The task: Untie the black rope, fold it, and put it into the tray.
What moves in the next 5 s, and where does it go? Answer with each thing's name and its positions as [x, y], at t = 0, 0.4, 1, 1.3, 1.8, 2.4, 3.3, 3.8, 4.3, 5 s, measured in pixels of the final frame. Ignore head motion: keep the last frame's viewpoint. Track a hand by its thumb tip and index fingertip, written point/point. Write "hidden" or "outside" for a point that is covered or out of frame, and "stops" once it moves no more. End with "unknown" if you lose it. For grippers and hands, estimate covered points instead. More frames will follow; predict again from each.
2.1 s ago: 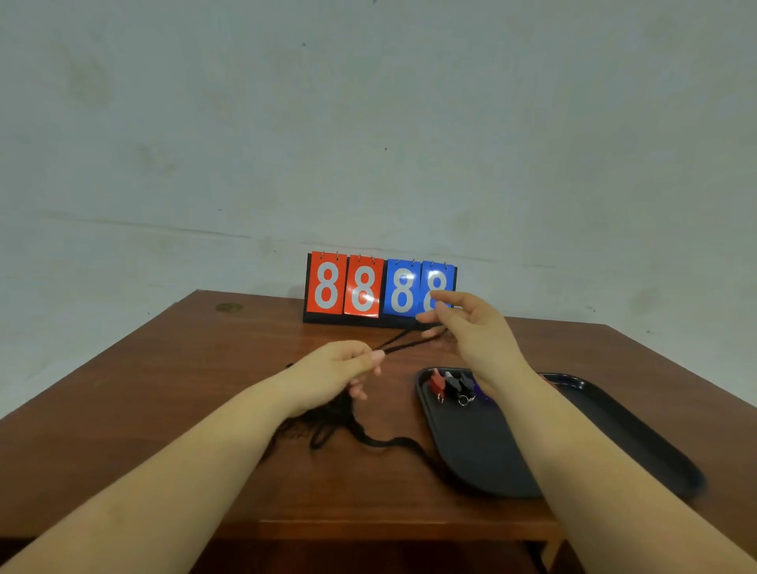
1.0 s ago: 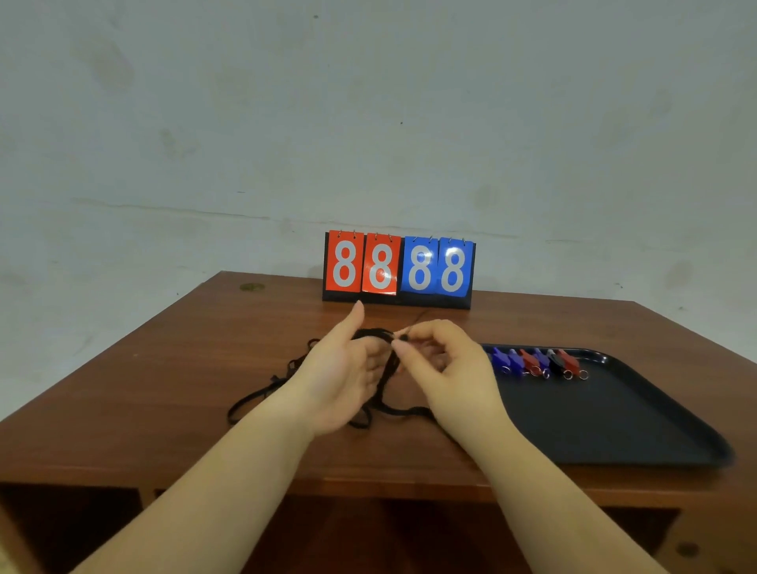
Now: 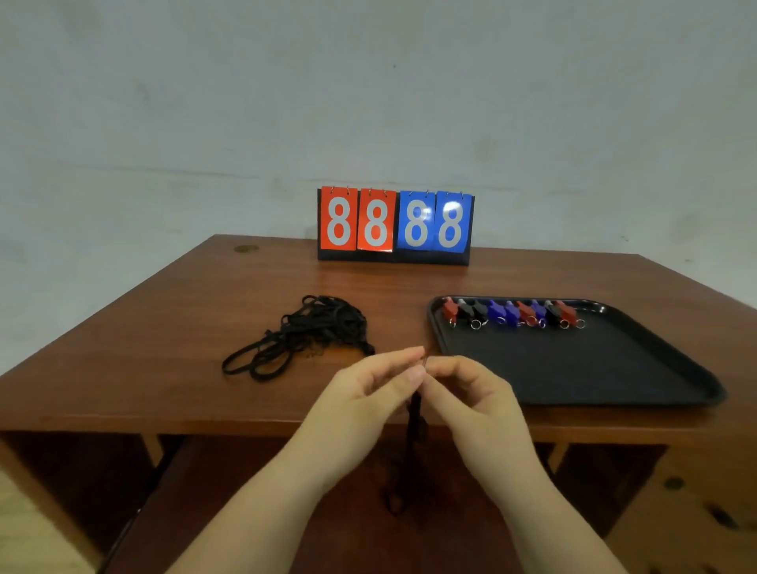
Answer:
black lanyard rope: [412, 432] [422, 535] [407, 460] [409, 488] [423, 496] [384, 441] [397, 450] [391, 445] [415, 552] [410, 534]
left hand: [421, 368]/[434, 352] [422, 461]/[443, 451] [350, 401]/[369, 404] [331, 394]/[347, 397] [414, 482]/[409, 503] [316, 396]/[326, 392] [354, 422]/[352, 463] [359, 421]/[363, 453] [376, 442]/[397, 405] [363, 438]/[383, 457]
right hand: [412, 378]/[408, 375] [413, 466]/[406, 463] [410, 455]/[389, 463] [411, 486]/[419, 515] [429, 491]/[421, 485] [452, 465]/[445, 462] [449, 480]/[451, 464] [464, 447]/[457, 432] [466, 456]/[452, 426] [449, 460]/[442, 418]

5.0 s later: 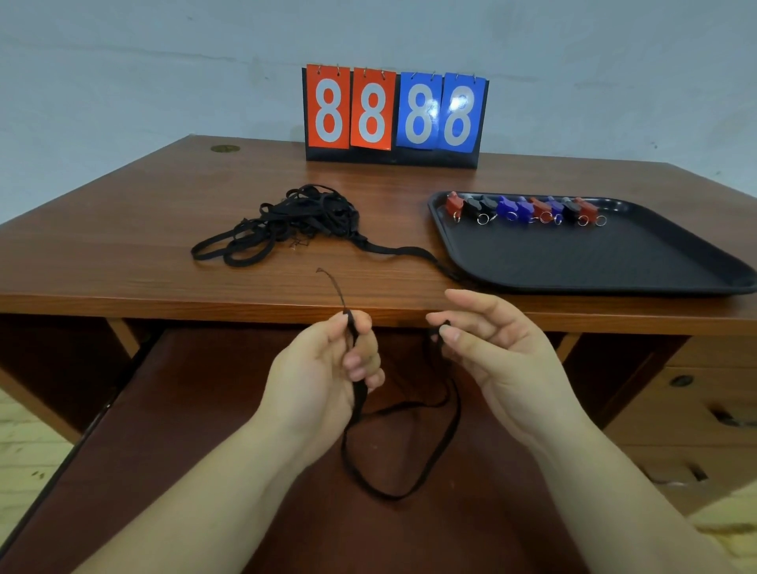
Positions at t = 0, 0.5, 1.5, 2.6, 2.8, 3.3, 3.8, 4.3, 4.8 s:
black lanyard rope: [402, 408] [399, 426] [402, 423] [405, 307] [429, 288] [537, 207] [521, 214] [517, 221] [512, 221]
left hand: [350, 315]/[372, 331] [391, 335]/[402, 319] [415, 350]/[423, 355] [322, 289]/[324, 288] [330, 288]/[339, 290] [448, 218]/[448, 213] [466, 210]/[466, 207] [462, 211]/[464, 211] [457, 214]/[454, 201]
right hand: [449, 334]/[442, 293] [424, 351]/[431, 307] [427, 338]/[411, 312] [497, 319]/[471, 307] [526, 294]/[515, 283] [607, 222]/[608, 211] [568, 228]/[572, 221] [565, 232]/[566, 225] [566, 230]/[563, 220]

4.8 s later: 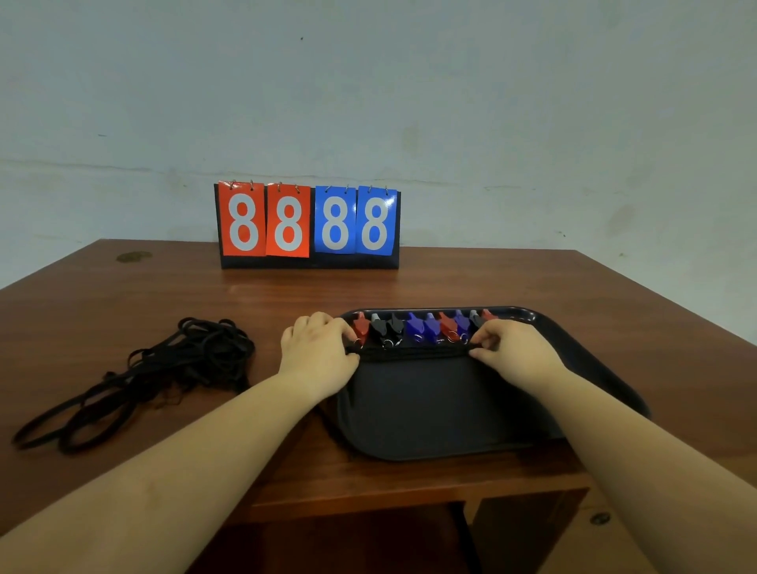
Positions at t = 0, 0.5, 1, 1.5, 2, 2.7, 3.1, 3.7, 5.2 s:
black lanyard rope: [413, 353] [391, 369] stops
black lanyard rope: [299, 404] [299, 404] [261, 401] [251, 353] [251, 277] [223, 551] [212, 527] [232, 568] [213, 562]
left hand: [357, 345]/[356, 328] [279, 348]/[277, 327] [253, 410]/[267, 376] [210, 346]/[219, 370] [117, 299]/[130, 342] [191, 557]/outside [120, 527]/outside outside [153, 534]/[176, 541]
right hand: [471, 352]/[469, 339] [407, 347]/[407, 328] [251, 405]/[255, 391] [270, 351]/[264, 354] [362, 290]/[355, 288] outside/[210, 573] [279, 527]/[270, 523] outside outside

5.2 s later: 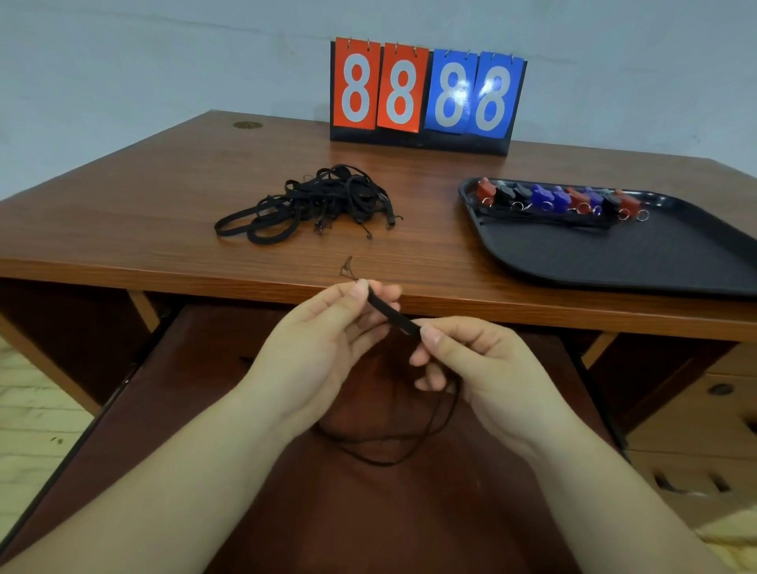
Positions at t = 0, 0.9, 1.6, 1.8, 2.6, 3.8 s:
black lanyard rope: [402, 322] [419, 339] [388, 289] [385, 283] [399, 315] [387, 403]
left hand: [365, 283]/[389, 287] [414, 330]/[426, 326] [328, 260]/[335, 279] [310, 253]/[321, 261] [380, 303]/[384, 310] [398, 321]/[410, 306]
right hand: [423, 334]/[398, 329] [424, 344]/[423, 332] [457, 319]/[449, 302] [464, 316]/[463, 302] [444, 331]/[442, 318] [428, 334]/[433, 309]

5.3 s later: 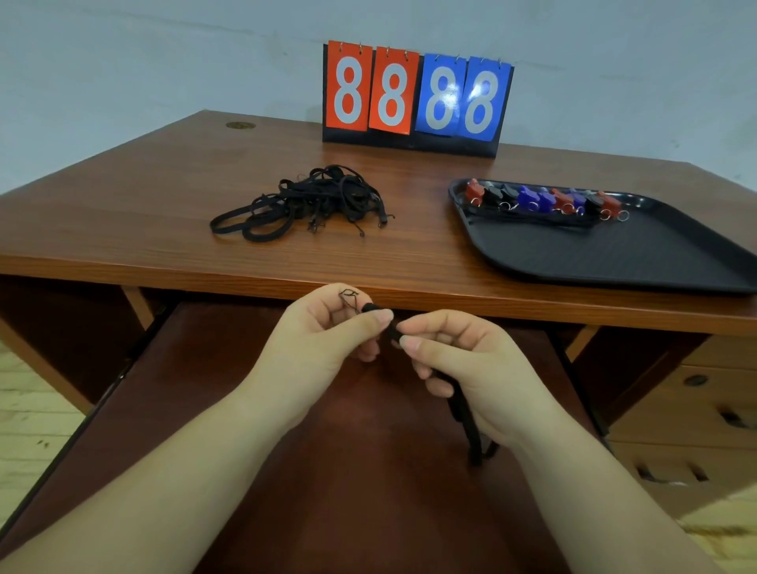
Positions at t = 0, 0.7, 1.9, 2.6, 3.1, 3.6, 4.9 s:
black lanyard rope: [450, 385] [415, 329] [567, 217] [542, 220] [526, 216] stops
left hand: [391, 313]/[380, 317] [391, 313]/[394, 314] [488, 219]/[480, 213] [491, 206]/[483, 205] [439, 167]/[432, 150] [313, 225]/[319, 205] [344, 188]/[349, 203]
right hand: [399, 347]/[395, 337] [420, 338]/[413, 323] [641, 224]/[649, 219] [596, 229]/[601, 225] [583, 208]/[585, 186] [360, 227]/[371, 214] [391, 162]/[384, 171]

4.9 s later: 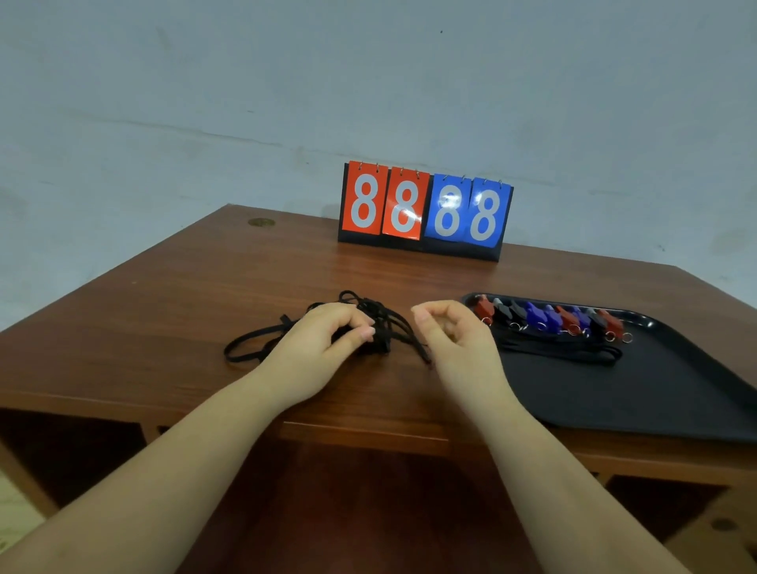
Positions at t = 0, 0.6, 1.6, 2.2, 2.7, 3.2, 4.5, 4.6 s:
black lanyard rope: [396, 322] [431, 268] [471, 326] [450, 550] [444, 571] [434, 535] [429, 515] [431, 514]
left hand: [371, 329]/[374, 343] [364, 279]/[377, 297] [421, 286]/[446, 317] [421, 509]/[423, 452] [455, 565]/[467, 497] [429, 527]/[449, 494] [381, 457]/[401, 467] [359, 442]/[380, 450]
right hand: [416, 308]/[408, 313] [509, 239]/[488, 256] [570, 303]/[546, 327] [482, 494]/[486, 543] [435, 538]/[442, 564] [462, 524]/[453, 531] [454, 537]/[429, 524] [464, 538]/[440, 534]

